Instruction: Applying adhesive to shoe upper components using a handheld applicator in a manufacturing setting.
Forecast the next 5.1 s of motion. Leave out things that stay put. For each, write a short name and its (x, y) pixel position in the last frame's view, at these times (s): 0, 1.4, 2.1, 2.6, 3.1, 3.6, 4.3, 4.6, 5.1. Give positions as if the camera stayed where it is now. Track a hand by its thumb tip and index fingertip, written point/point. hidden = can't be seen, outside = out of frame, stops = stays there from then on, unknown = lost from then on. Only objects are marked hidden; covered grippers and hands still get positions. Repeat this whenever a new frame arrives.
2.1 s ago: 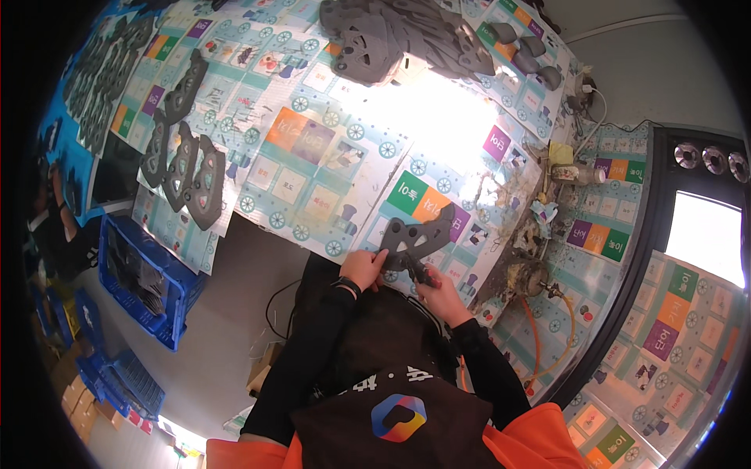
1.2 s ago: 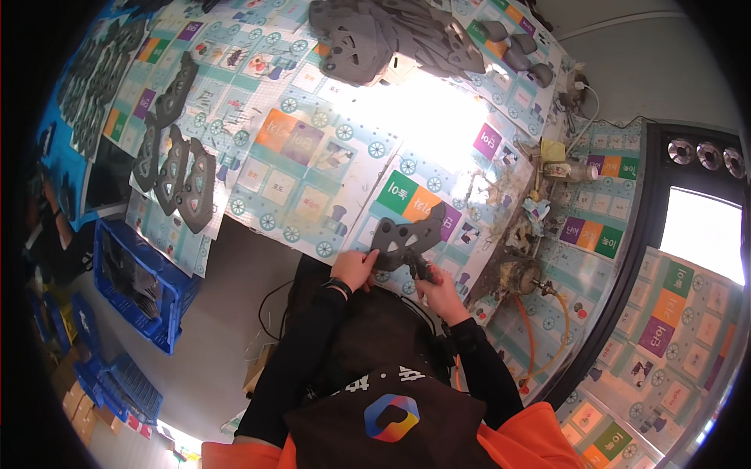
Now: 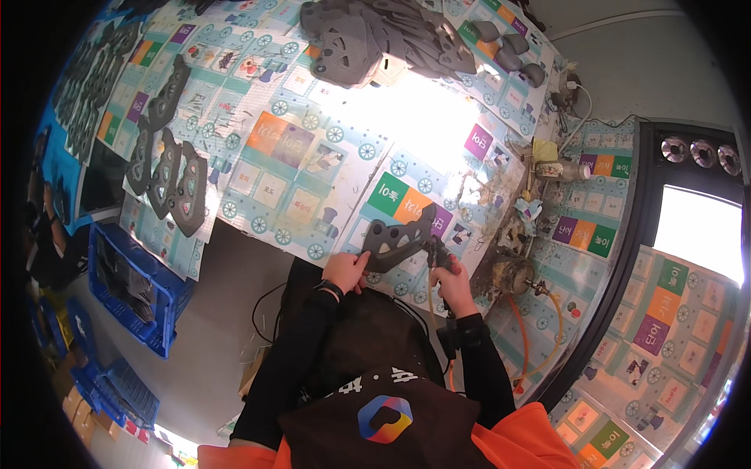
black adhesive spray gun: (440, 254) (434, 254) (419, 262) (418, 259) (405, 263) (453, 265) (457, 269) (453, 267) (457, 284)
gray shoe upper piece: (399, 242) (397, 242) (397, 240) (398, 240) (397, 240) (402, 245) (200, 93) (194, 97) (194, 97)
left hand: (369, 254)/(363, 276) (369, 254)/(362, 276) (369, 253)/(364, 276) (369, 250)/(364, 277) (366, 244)/(363, 275) (375, 255)/(372, 260) (191, 119)/(182, 133) (300, 88)/(291, 100) (333, 73)/(321, 78)
right hand: (436, 272)/(436, 265) (431, 270)/(430, 266) (419, 276)/(418, 272) (417, 277)/(415, 271) (409, 279)/(404, 272) (452, 283)/(446, 272) (455, 286)/(451, 273) (447, 281)/(442, 267) (455, 301)/(454, 286)

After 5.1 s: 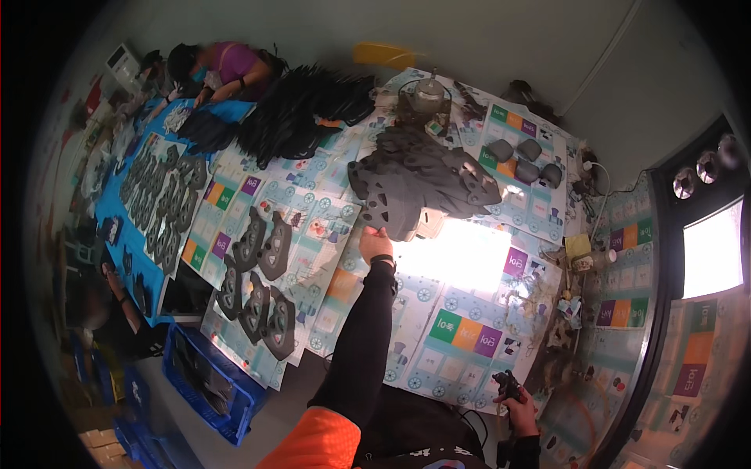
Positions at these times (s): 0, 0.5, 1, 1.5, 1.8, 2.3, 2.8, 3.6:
black adhesive spray gun: (508, 387) (496, 387) (468, 391) (463, 387) (461, 388) (469, 384) (481, 379) (495, 365)
gray shoe upper piece: (388, 204) (445, 350) (456, 365) (455, 364) (456, 364) (456, 364) (456, 365) hidden
left hand: (385, 227)/(376, 233) (420, 355)/(414, 353) (432, 379)/(430, 389) stops
right hand: (507, 401)/(506, 389) (497, 401)/(494, 387) (468, 404)/(468, 397) (466, 400)/(464, 394) (464, 400)/(463, 396) (471, 397)/(470, 394) (480, 391)/(480, 385) (492, 380)/(492, 374)

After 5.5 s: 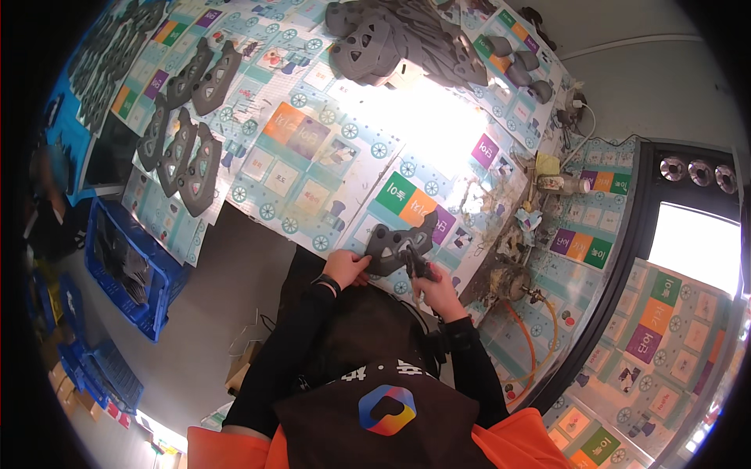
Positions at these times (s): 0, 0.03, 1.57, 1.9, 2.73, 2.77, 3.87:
black adhesive spray gun: (419, 266) (419, 266) (442, 260) (446, 264) (424, 277) (423, 279) (404, 274)
gray shoe upper piece: (400, 245) (400, 245) (234, 100) stops
gray shoe upper piece: (365, 49) (365, 49) (365, 49) (365, 49) (402, 244) stops
left hand: (371, 257)/(365, 272) (370, 258)/(365, 272) (225, 134)/(217, 139) (333, 90)/(331, 105) (362, 258)/(356, 266) (366, 258)/(359, 268) (371, 260)/(362, 273)
right hand: (417, 282)/(415, 277) (416, 281)/(415, 276) (441, 277)/(436, 265) (445, 282)/(441, 270) (425, 293)/(422, 283) (423, 294)/(422, 285) (406, 290)/(404, 283)

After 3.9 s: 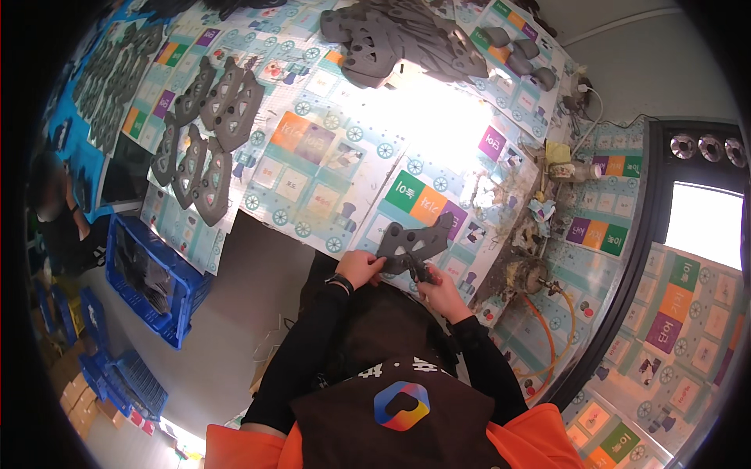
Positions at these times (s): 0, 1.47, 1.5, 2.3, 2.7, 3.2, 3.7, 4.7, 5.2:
black adhesive spray gun: (419, 271) (455, 260) (455, 259) (457, 254) (450, 260) (447, 258) (437, 265) (421, 266) (469, 261)
gray shoe upper piece: (414, 243) (415, 244) (415, 244) (414, 244) (413, 244) (413, 244) (414, 244) (415, 242) (389, 197)
right hand: (421, 287)/(419, 280) (450, 276)/(450, 269) (451, 276)/(451, 269) (453, 269)/(453, 261) (449, 277)/(447, 271) (445, 274)/(444, 268) (436, 279)/(434, 274) (422, 280)/(419, 273) (469, 282)/(462, 267)

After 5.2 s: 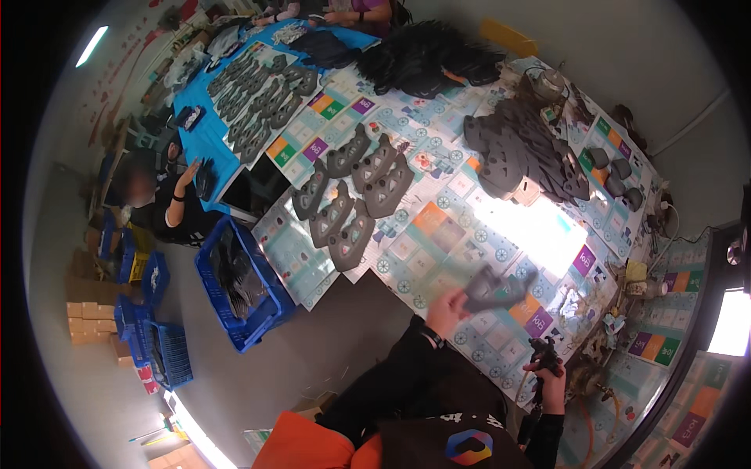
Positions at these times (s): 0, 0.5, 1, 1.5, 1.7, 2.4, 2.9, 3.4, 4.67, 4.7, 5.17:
black adhesive spray gun: (546, 355) (540, 352) (547, 343) hidden hidden hidden hidden hidden hidden hidden (538, 375)
gray shoe upper piece: (498, 291) (401, 141) (389, 124) stops
left hand: (461, 294)/(460, 293) (395, 165)/(390, 165) (480, 201)/(481, 201) (401, 307)/(405, 308) (377, 310)/(384, 311) (331, 300)/(340, 301) (297, 322)/(302, 324) (315, 362)/(318, 360) (316, 340)/(318, 342) stops
right hand: (541, 372)/(539, 359) (537, 368)/(536, 355) (545, 358)/(542, 356) (540, 359)/(554, 356) (539, 358)/(553, 358) (510, 332)/(517, 326) (454, 321)/(463, 316) (462, 356)/(471, 354) (482, 350)/(491, 349) (483, 349)/(493, 346) (474, 358)/(481, 360)

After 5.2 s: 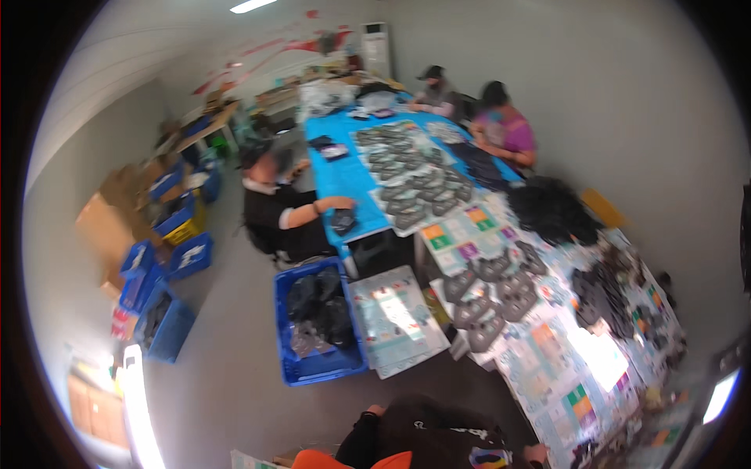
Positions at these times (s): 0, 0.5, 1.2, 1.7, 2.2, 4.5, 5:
gray shoe upper piece: (589, 303) (589, 303) (589, 303) (589, 303) (581, 297) (591, 416) (591, 416)
left hand: (390, 407)/(385, 409) (360, 332)/(363, 342) (394, 343)/(387, 344) (522, 287)/(520, 280) (443, 293)/(450, 326) (554, 401)/(553, 384) (435, 235)/(410, 209)
right hand: (523, 447)/(527, 449) (526, 444)/(535, 445) (568, 381)/(564, 381) (583, 326)/(592, 325) (579, 319)/(590, 318) (567, 460)/(580, 453) (567, 456)/(583, 449)

